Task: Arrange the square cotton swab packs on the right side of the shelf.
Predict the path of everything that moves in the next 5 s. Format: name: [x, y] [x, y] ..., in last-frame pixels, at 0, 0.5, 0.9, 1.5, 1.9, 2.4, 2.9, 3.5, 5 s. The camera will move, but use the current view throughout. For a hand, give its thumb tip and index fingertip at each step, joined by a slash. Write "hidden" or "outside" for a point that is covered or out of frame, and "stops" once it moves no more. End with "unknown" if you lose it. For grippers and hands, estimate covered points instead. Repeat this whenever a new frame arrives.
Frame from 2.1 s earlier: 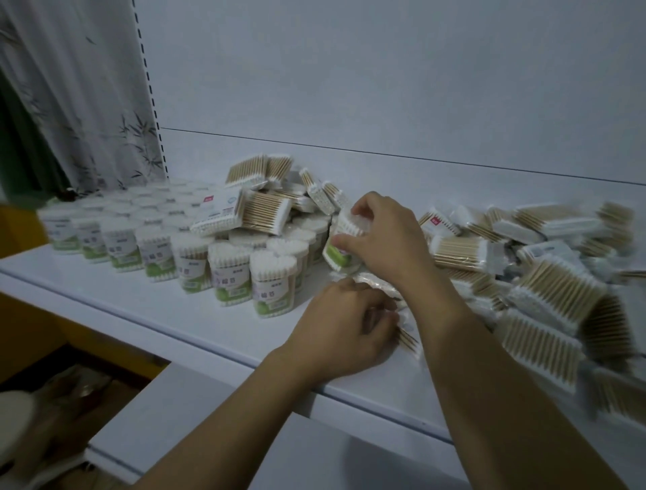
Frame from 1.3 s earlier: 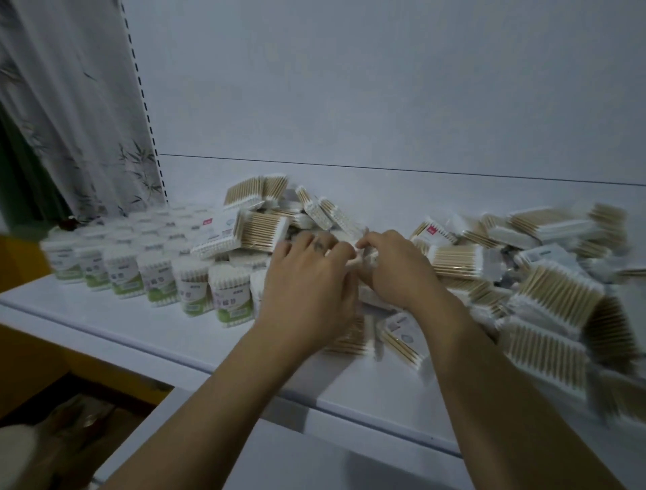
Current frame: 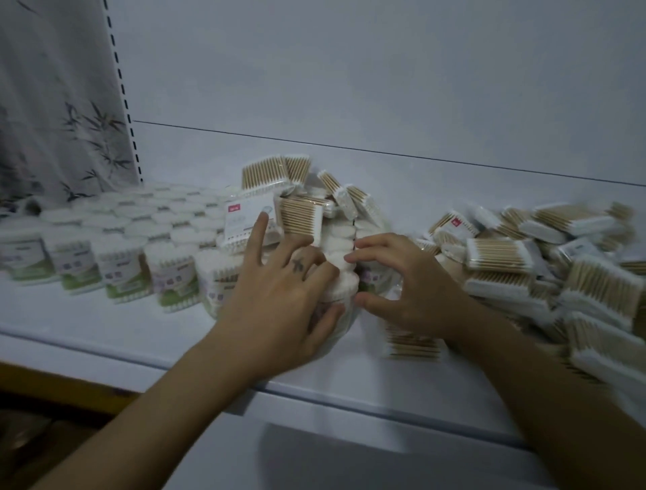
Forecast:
square pack of wooden cotton swabs: [412, 341] [412, 341] [412, 341] [433, 342] [448, 343] [466, 344] [473, 351] hidden [437, 345]
square pack of wooden cotton swabs: hidden hidden hidden hidden [541, 368] [559, 374] [564, 375] [577, 381] [623, 345]
left hand: [338, 308]/[324, 284] [347, 304]/[325, 276] [353, 309]/[326, 270] [485, 340]/[461, 319] [490, 342]/[440, 314] [513, 360]/[465, 325] [525, 377]/[471, 325] [515, 370]/[470, 325] [557, 247]/[542, 199]
right hand: [356, 295]/[346, 260] [352, 301]/[337, 260] [371, 295]/[357, 230] [504, 333]/[500, 301] [519, 390]/[523, 341] [547, 390]/[538, 350] [557, 391]/[535, 352] [571, 405]/[531, 344] outside/[644, 227]

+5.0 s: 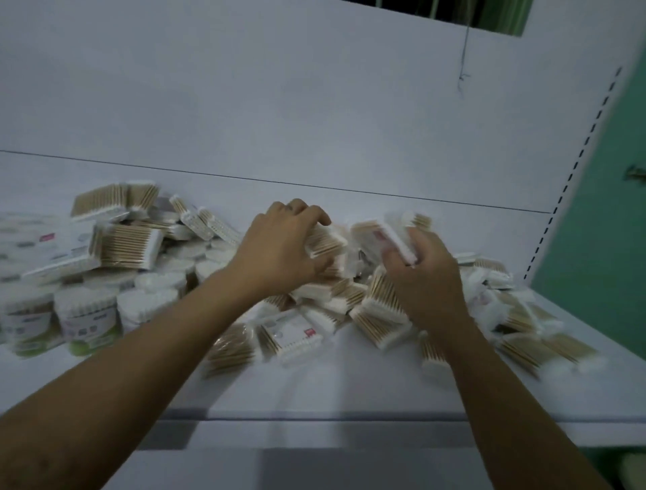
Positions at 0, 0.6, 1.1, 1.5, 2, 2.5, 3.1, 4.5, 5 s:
square pack of wooden cotton swabs: [232, 349] [232, 349] [232, 349] [232, 349] hidden hidden hidden hidden [271, 359]
square swab pack with red logo: [291, 335] [291, 335] [291, 335] [291, 335] [291, 335] [291, 335] [291, 335] [291, 335] [321, 340]
square swab pack with red logo: [384, 243] [392, 262] [414, 256] [430, 252] [446, 269] hidden hidden hidden hidden
left hand: [336, 255]/[328, 217] [361, 283]/[366, 255] [398, 283]/[405, 263] [384, 233]/[396, 221] [365, 237]/[345, 226] [509, 291]/[475, 259] [443, 314]/[457, 269] [293, 323]/[271, 300] [287, 372]/[270, 351]
right hand: [389, 242]/[388, 235] [370, 336]/[398, 268] [413, 312]/[430, 291] [454, 254]/[460, 265] [462, 247]/[486, 260] [518, 247]/[512, 243] [502, 318]/[495, 292] [311, 327]/[301, 288] [316, 357]/[309, 343]

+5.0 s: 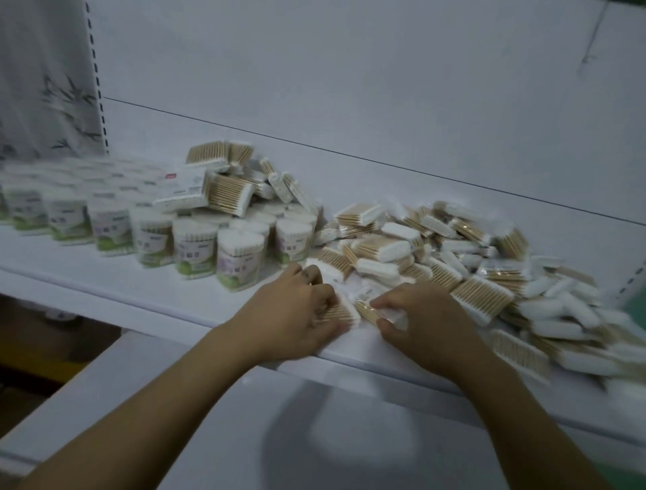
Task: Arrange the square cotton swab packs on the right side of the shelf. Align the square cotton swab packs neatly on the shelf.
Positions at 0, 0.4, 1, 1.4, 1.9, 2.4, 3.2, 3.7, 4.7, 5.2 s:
square pack of wooden cotton swabs: [336, 308] [353, 313] [337, 295] [337, 298] [339, 296] [328, 294] stops
square swab pack with red logo: [380, 306] [395, 309] [388, 307] [393, 310] stops
square swab pack with red logo: hidden hidden hidden hidden [359, 213] [370, 183] [348, 161] [325, 157] [333, 161] [338, 172]
left hand: [350, 322]/[334, 303] [368, 320]/[362, 300] [351, 313]/[343, 277] [354, 312]/[338, 276] [339, 270]/[332, 252] [365, 207]/[356, 168] [351, 162]/[338, 150] [324, 158]/[309, 151] [333, 160]/[317, 159] [334, 169]/[321, 163]
right hand: [376, 318]/[369, 305] [395, 332]/[399, 301] [369, 317]/[390, 270] [373, 310]/[402, 263] [358, 228]/[366, 200] [379, 184]/[380, 186] [354, 157]/[360, 148] [331, 239]/[331, 223] [386, 189]/[380, 187] [382, 184]/[374, 189]

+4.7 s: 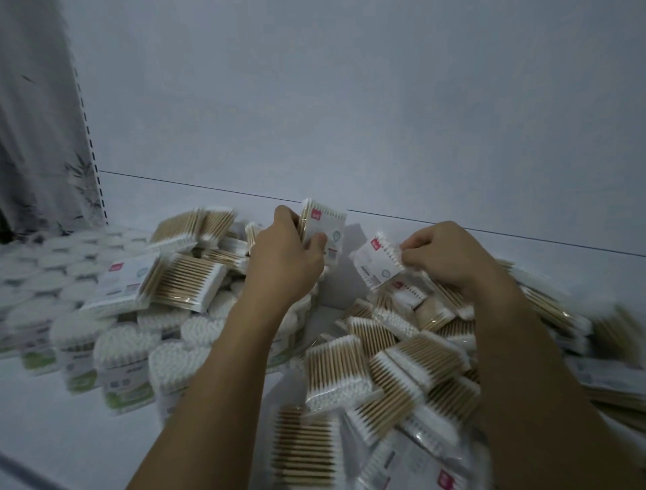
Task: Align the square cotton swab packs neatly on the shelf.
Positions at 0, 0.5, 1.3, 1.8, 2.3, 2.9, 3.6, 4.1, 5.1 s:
square swab pack with red logo: [322, 230] [333, 243] [303, 208] [312, 228] [314, 228] [316, 227] [314, 234] [316, 241] [317, 254]
square swab pack with red logo: [378, 261] [375, 268] [322, 228] [332, 250] [329, 243] [344, 267] [354, 278] [339, 296] [333, 302]
left hand: [322, 228]/[301, 229] [325, 239]/[308, 233] [318, 228]/[303, 220] [323, 250]/[310, 240] [320, 243]/[312, 234] [307, 225]/[293, 215] [316, 230]/[304, 219] [313, 237]/[301, 227] [312, 248]/[308, 238]
right hand: [403, 257]/[395, 255] [398, 250]/[387, 257] [366, 290]/[346, 288] [356, 324]/[345, 327] [352, 219]/[341, 221] [344, 244]/[353, 254] [377, 256]/[373, 265] [336, 264]/[348, 253] [335, 235]/[328, 211]

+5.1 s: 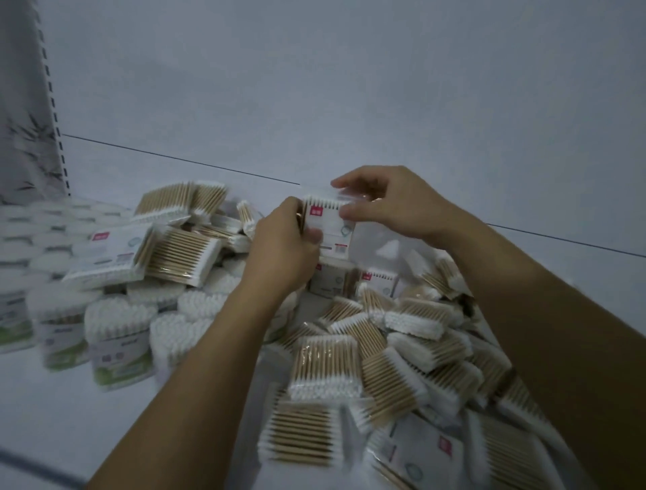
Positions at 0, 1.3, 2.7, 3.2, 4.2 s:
square swab pack with red logo: [329, 227] [328, 279] [322, 292] [322, 292] hidden
square swab pack with red logo: [378, 283] [375, 278] [339, 263] [344, 242] [339, 278]
left hand: [314, 225]/[310, 216] [325, 237]/[319, 214] [317, 240]/[317, 213] [331, 233]/[329, 212] [334, 256]/[335, 229]
right hand: [340, 213]/[333, 190] [372, 252]/[364, 239] [352, 224]/[348, 229] [363, 285]/[364, 286] [347, 260]/[350, 248]

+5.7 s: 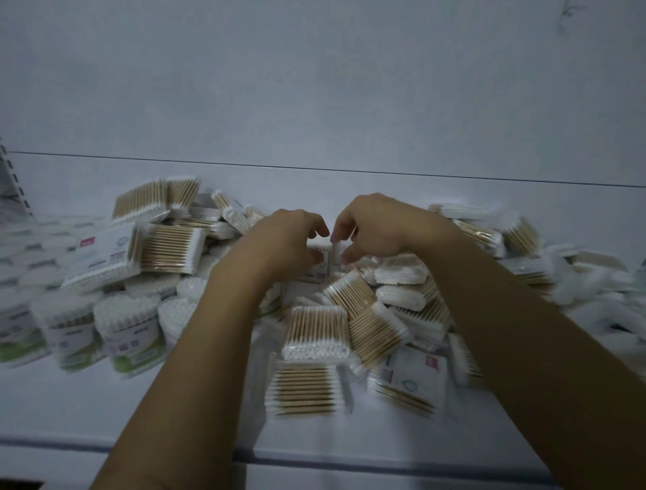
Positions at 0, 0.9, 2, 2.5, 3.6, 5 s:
square swab pack with red logo: hidden [342, 186] [315, 258] [315, 259] hidden hidden
square swab pack with red logo: [350, 293] [350, 293] [350, 293] [341, 286] [348, 254] [335, 210]
left hand: [321, 247]/[328, 225] [317, 187]/[311, 181] [294, 248]/[307, 220] [300, 249]/[306, 230] [308, 239]/[313, 236] [328, 219]/[311, 209]
right hand: [339, 261]/[331, 240] [353, 199]/[339, 176] [312, 240]/[317, 241] [327, 290]/[344, 265] [362, 235]/[357, 247] [349, 187]/[338, 191]

